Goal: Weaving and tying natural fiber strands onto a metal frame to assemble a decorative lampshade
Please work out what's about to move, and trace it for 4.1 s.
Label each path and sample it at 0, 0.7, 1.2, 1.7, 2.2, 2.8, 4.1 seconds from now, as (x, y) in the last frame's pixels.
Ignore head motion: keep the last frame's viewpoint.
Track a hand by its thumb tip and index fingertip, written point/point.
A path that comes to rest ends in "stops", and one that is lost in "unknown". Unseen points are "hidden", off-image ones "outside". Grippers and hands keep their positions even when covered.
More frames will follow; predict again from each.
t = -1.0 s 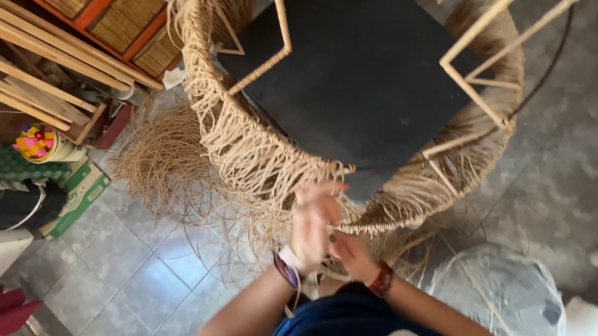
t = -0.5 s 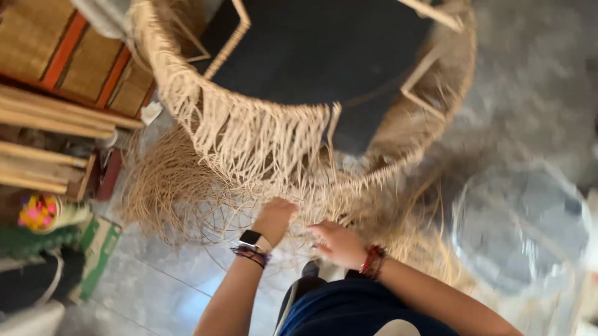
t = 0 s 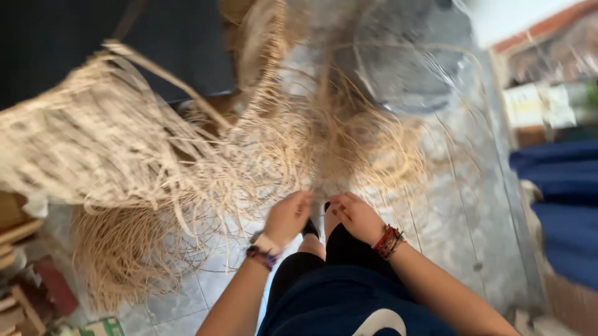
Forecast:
long tan fiber strand: hidden hidden hidden (437, 211) (426, 293) (442, 313) (433, 315)
left hand: (306, 207)/(309, 196) (367, 190)/(373, 194) (372, 182)/(377, 189) (413, 158)/(428, 161) (403, 233)/(418, 235) (424, 304)/(426, 309) (431, 320)/(434, 318)
right hand: (335, 211)/(330, 199) (392, 184)/(392, 185) (402, 157)/(396, 159) (451, 230)/(449, 233) (417, 232)/(410, 239) (449, 266)/(435, 275) (440, 274)/(423, 276)

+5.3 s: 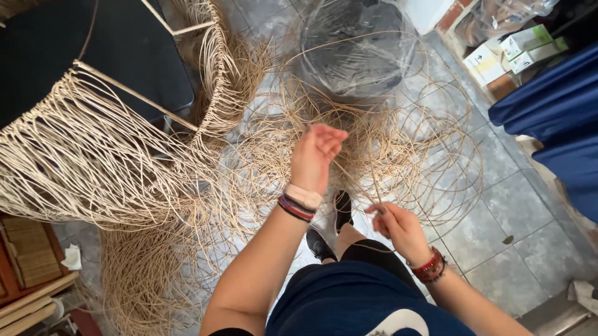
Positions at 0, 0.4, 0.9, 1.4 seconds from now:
long tan fiber strand: (372, 207) (365, 188) (358, 183) (347, 191)
left hand: (317, 130)/(334, 133) (348, 150)/(373, 152) (297, 155)/(308, 166) (289, 213)/(303, 204)
right hand: (380, 208)/(366, 212) (372, 196)/(356, 201) (414, 202)/(411, 214) (409, 201)/(404, 198)

